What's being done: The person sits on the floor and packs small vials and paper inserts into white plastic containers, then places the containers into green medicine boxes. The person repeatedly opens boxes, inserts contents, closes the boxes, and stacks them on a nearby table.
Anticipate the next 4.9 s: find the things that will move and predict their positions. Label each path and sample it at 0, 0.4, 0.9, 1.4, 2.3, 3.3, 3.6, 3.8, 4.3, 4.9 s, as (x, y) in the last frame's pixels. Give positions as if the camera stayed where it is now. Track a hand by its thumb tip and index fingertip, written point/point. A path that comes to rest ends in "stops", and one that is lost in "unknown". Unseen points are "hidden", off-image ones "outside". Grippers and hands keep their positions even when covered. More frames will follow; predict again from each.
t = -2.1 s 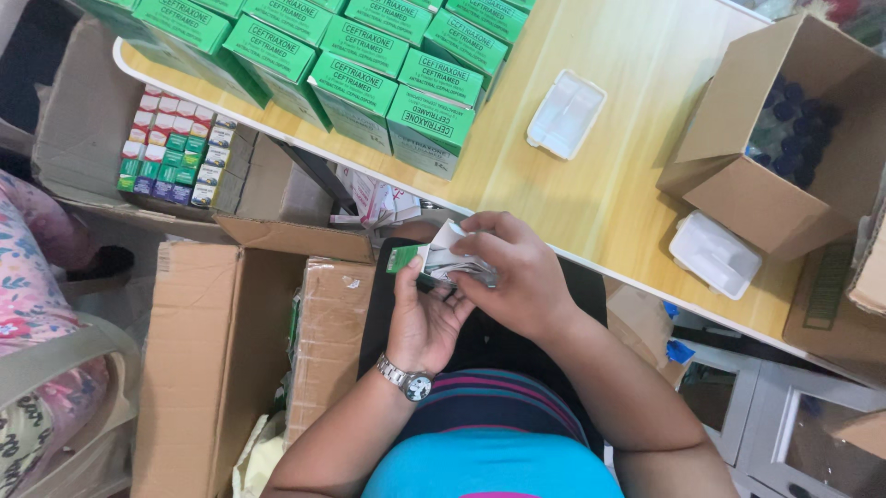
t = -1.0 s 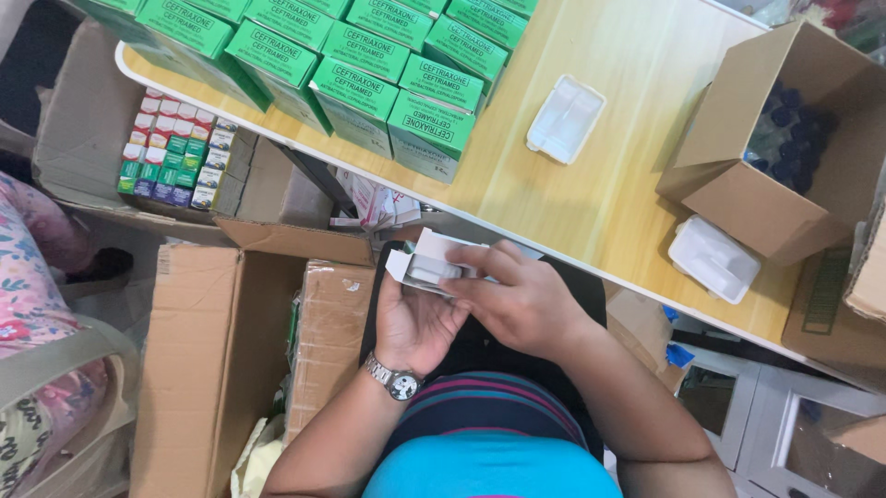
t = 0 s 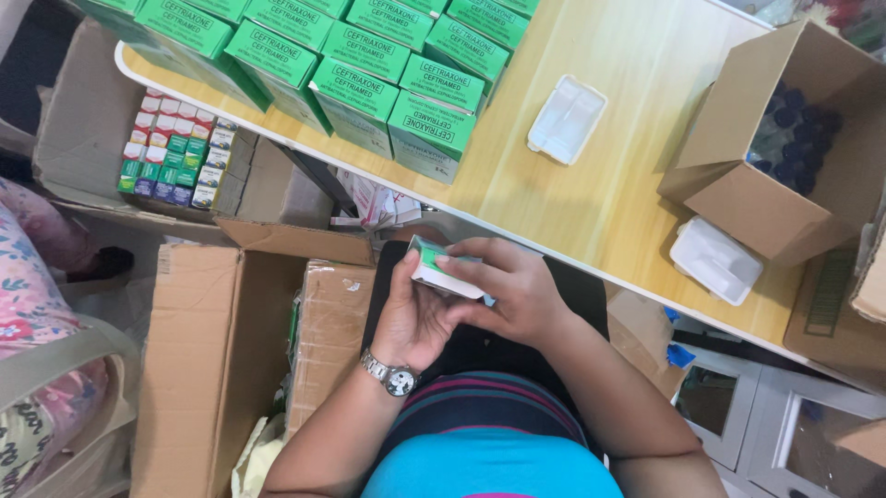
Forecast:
green medicine box: (443, 271) (443, 269) (436, 261) (455, 264) (516, 137) stops
white plastic tray: (568, 119) (568, 119) (568, 119) (568, 119) (568, 119) (477, 268) (472, 261) (476, 264) (488, 277) (489, 288)
teal-labelled glass ampoule: hidden hidden hidden hidden hidden hidden (529, 283) (506, 286) (494, 292) (484, 297)
left hand: (410, 250)/(452, 247) (415, 261)/(449, 252) (398, 253)/(437, 245) (387, 267)/(447, 269) (427, 282)/(444, 287) (463, 281)/(481, 240) (439, 262)/(469, 234) (441, 265)/(469, 234) (448, 287)/(473, 253) (479, 308)/(480, 277)
right hand: (453, 306)/(447, 260) (451, 298)/(449, 260) (443, 283)/(442, 267) (475, 285)/(473, 262) (625, 138)/(627, 131) (526, 285)/(527, 251) (547, 249)/(542, 239) (511, 259)/(512, 241) (490, 265)/(504, 239) (795, 116)/(826, 89)

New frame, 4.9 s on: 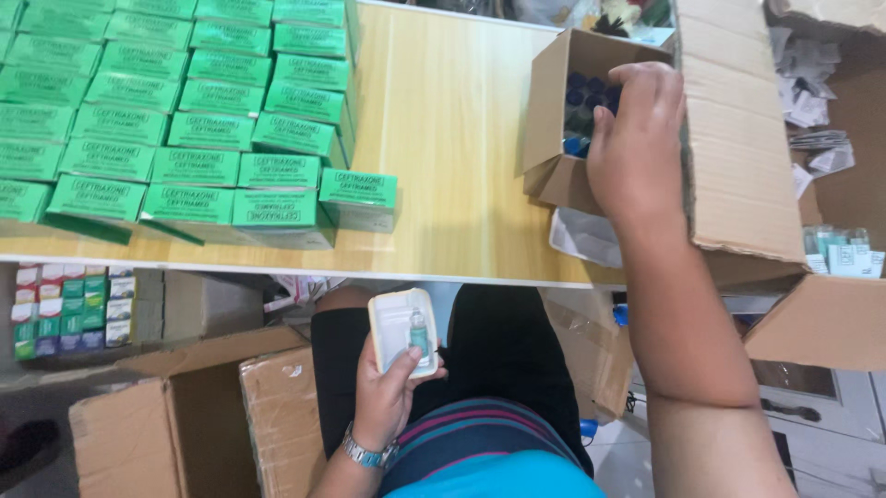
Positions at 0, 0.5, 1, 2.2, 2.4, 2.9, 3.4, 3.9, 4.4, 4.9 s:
white plastic tray: (403, 332) (413, 323) (418, 313) (419, 367) (401, 364) (428, 365) (462, 350) (463, 334) (419, 326) (418, 335)
teal-labelled glass ampoule: (418, 336) (426, 328) (430, 317) (429, 375) (422, 364) (437, 373) (468, 349) (472, 334) (433, 311) hidden
glass vial with dark blue cap: hidden hidden (628, 113) (435, 343) (398, 364) (412, 370) (445, 353) (450, 338) (414, 331) (424, 326)
folded paper insert: hidden hidden hidden hidden hidden hidden hidden outside (430, 332) (437, 332)
left hand: (415, 349)/(410, 318) (398, 332)/(412, 299) (393, 323)/(410, 289) (431, 383)/(427, 352) (410, 383)/(406, 356) (416, 367)/(420, 338) (453, 355)/(455, 322) (453, 341)/(453, 321) (437, 345)/(427, 327) (420, 360)/(382, 332)
right hand: (601, 110)/(611, 85) (618, 136)/(615, 117) (634, 129)/(644, 115) (411, 368)/(402, 317) (439, 340)/(440, 296) outside (778, 193)/(768, 176) (818, 156)/(848, 126) (431, 335)/(436, 316) (441, 323)/(434, 305)

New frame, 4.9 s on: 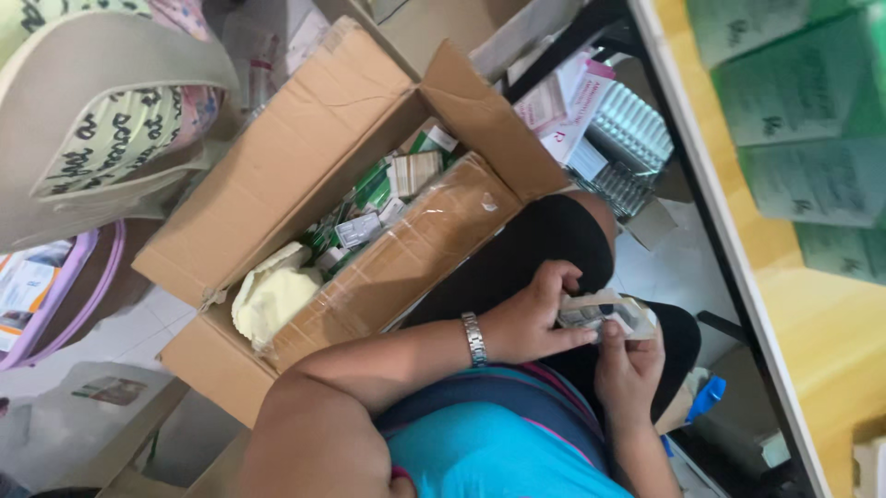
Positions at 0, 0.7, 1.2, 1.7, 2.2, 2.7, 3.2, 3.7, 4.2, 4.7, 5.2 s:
white plastic tray: (606, 317) (509, 289) (500, 273) (488, 276) (485, 269) (558, 319) (861, 358) outside stops
glass vial with dark blue cap: (620, 317) (494, 289) (485, 275) (477, 275) (472, 271) (542, 318) (844, 353) outside stops
folded paper insert: (609, 326) (517, 289) (508, 275) (497, 279) (495, 272) (569, 324) (875, 373) outside stops
green medicine box: hidden hidden hidden (421, 220) (401, 222) (440, 209) (547, 304) (589, 316) (619, 334) (659, 403) (655, 422)
large cardboard carton of flat boxes: (353, 228) (357, 225) (341, 208) stops
left hand: (579, 331)/(571, 275) (407, 314)/(432, 311) (400, 242)/(395, 244) (415, 211)/(413, 223) (408, 225)/(389, 203) (446, 238)/(464, 174) (552, 305)/(561, 269) (587, 295)/(612, 281) (619, 294)/(649, 288) (631, 314)/(678, 381) (620, 325)/(661, 385)
right hand: (614, 323)/(617, 302) (524, 287)/(518, 264) (515, 277)/(507, 254) (505, 284)/(499, 262) (498, 273)/(491, 252) (566, 321)/(568, 295) (867, 358)/outside outside (617, 445)/(685, 447) (638, 443)/(687, 441) (629, 487)/(660, 495)

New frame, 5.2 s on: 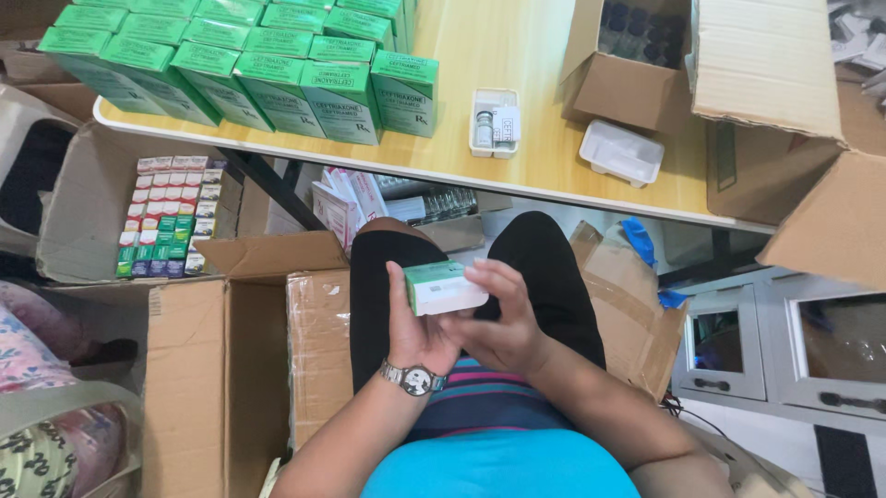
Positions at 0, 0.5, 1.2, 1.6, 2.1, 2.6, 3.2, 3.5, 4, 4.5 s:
green medicine box: (443, 288) (444, 295) (448, 295) (445, 294) (442, 296) (429, 282) (427, 287) (429, 289) (432, 291) (408, 288)
left hand: (386, 264)/(451, 265) (394, 272)/(462, 277) (398, 268)/(463, 278) (406, 269)/(460, 282) (404, 271)/(455, 284) (384, 264)/(431, 267) (394, 262)/(435, 272) (400, 267)/(442, 278) (403, 266)/(442, 277) (374, 266)/(414, 267)
right hand: (450, 334)/(453, 319) (462, 316)/(456, 306) (458, 307)/(458, 302) (454, 307)/(467, 301) (450, 314)/(457, 307) (466, 305)/(472, 302) (464, 316)/(438, 311) (455, 308)/(445, 296) (452, 312)/(436, 297) (431, 337)/(442, 300)

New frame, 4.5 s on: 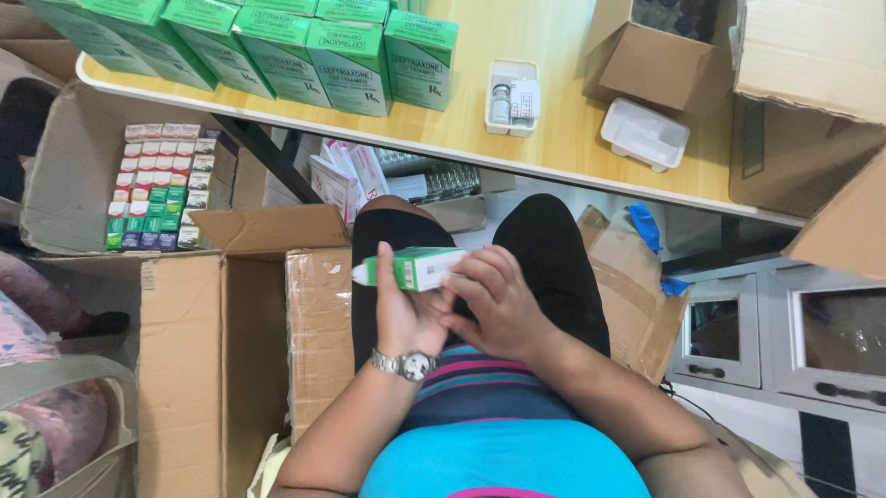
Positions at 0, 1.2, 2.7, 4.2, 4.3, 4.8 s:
white plastic tray: (512, 98) (540, 89) (501, 255) hidden hidden hidden
glass vial with dark blue cap: (500, 104) (523, 99) (487, 263) hidden hidden hidden
folded paper insert: (525, 100) (552, 93) (513, 256) hidden hidden hidden
green medicine box: (418, 268) (464, 257) (488, 313) (493, 292) (491, 295) (484, 300)
left hand: (379, 244)/(421, 246) (460, 278)/(413, 221) (473, 320)/(455, 275) (475, 314)/(457, 267) (473, 314)/(458, 270) (463, 311)/(453, 269)
right hand: (445, 321)/(459, 283) (527, 112)/(564, 59) (489, 278)/(499, 234) (517, 279)/(534, 251) (518, 285)/(532, 259) (508, 301)/(527, 277)

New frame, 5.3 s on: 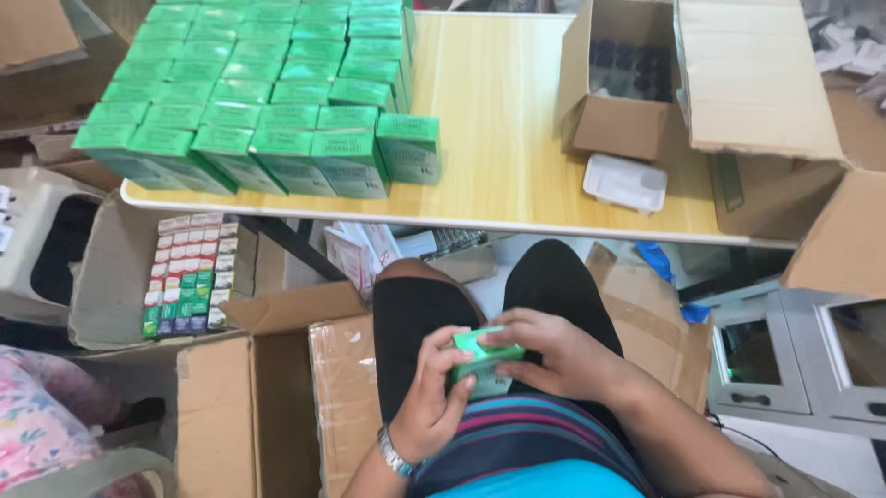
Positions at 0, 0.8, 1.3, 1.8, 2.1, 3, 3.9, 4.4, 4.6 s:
green medicine box: (408, 147) (408, 147) (462, 76) (448, 23) (450, 16) hidden hidden hidden hidden
green medicine box: (485, 360) (412, 129) (476, 47) outside outside hidden hidden hidden hidden
flat green medicine box: hidden hidden hidden hidden hidden hidden (374, 335) (378, 361) (356, 360)
large cardboard carton of flat boxes: (280, 408) (280, 408) (280, 408) (280, 408) (280, 408) (319, 432) (328, 416) stops
left hand: (472, 378)/(464, 348) (429, 279)/(405, 241) (446, 268)/(435, 230) (429, 316)/(418, 288) (419, 320)/(406, 295) (360, 403)/(375, 377) (376, 334)/(368, 330) (367, 362)/(350, 369) (345, 364)/(319, 369)
right hand: (503, 366)/(490, 336) (432, 171)/(435, 110) (476, 95)/(489, 47) (459, 49)/outside (471, 49)/outside (369, 374)/(352, 365) (373, 355)/(357, 347) (370, 357)/(353, 348) (368, 358)/(346, 345)

